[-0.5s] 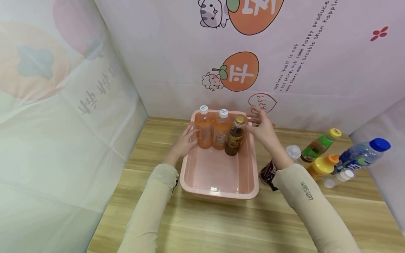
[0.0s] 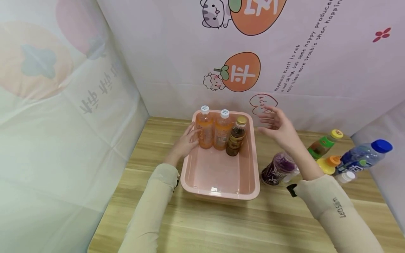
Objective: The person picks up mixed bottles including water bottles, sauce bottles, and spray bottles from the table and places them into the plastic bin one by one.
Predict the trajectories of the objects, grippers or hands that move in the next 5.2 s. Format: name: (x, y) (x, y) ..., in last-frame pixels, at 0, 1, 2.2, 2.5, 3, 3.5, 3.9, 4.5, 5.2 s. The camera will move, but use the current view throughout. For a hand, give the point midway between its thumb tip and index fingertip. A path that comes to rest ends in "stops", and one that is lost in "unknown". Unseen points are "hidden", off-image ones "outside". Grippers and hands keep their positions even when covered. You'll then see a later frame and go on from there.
purple drink bottle with clear cap: (279, 169) (279, 169) (281, 167) (281, 165) (281, 159) (287, 146) (285, 133) (269, 121) (231, 130)
right hand: (266, 116) (296, 130) (293, 147) (294, 145) (299, 135) (309, 121) (315, 104) (295, 88) (244, 96)

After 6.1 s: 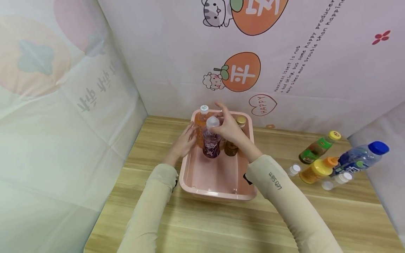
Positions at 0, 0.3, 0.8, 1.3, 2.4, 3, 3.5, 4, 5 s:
purple drink bottle with clear cap: (212, 140) (210, 142) (206, 143) stops
right hand: (217, 115) (214, 118) (212, 119) (211, 121) (222, 120) (261, 108) (338, 104) (387, 124) (388, 143)

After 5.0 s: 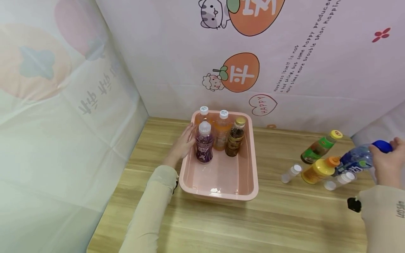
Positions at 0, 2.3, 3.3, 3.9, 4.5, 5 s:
blue sports drink bottle: (359, 159) hidden hidden (282, 121) (250, 130) (236, 139)

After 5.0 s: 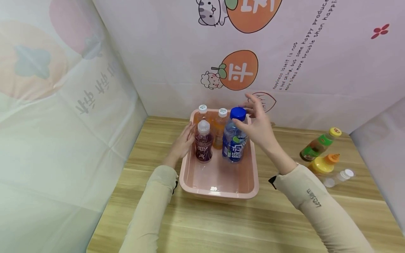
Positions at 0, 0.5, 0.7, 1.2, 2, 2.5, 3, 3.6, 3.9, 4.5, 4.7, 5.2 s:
blue sports drink bottle: (235, 138) (226, 142) (223, 144) (223, 147) stops
right hand: (244, 107) (232, 120) (230, 123) (229, 127) (227, 130) (227, 130) (235, 123) (280, 106) (314, 99) (348, 113) (350, 120) (347, 128)

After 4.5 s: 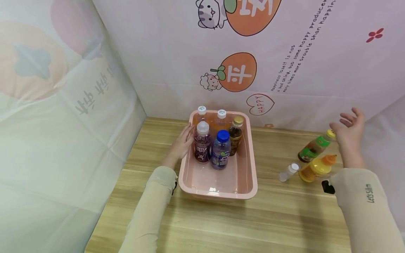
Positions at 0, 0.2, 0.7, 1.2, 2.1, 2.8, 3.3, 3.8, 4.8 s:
green-label sauce bottle with yellow cap: (316, 147) (316, 147) (316, 147) (318, 146) (312, 148) (310, 149) (312, 137) (312, 127) (268, 126)
right hand: (345, 115) (347, 122) (344, 129) (339, 127) (330, 131) (330, 129) (338, 116) (346, 100) (295, 92)

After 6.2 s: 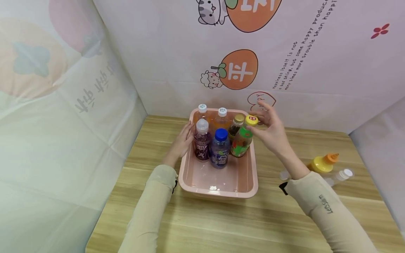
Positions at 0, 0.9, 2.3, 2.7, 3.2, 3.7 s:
green-label sauce bottle with yellow cap: (243, 138) (239, 146) (236, 150) stops
right hand: (256, 114) (249, 126) (246, 131) (244, 133) (241, 134) (251, 128)

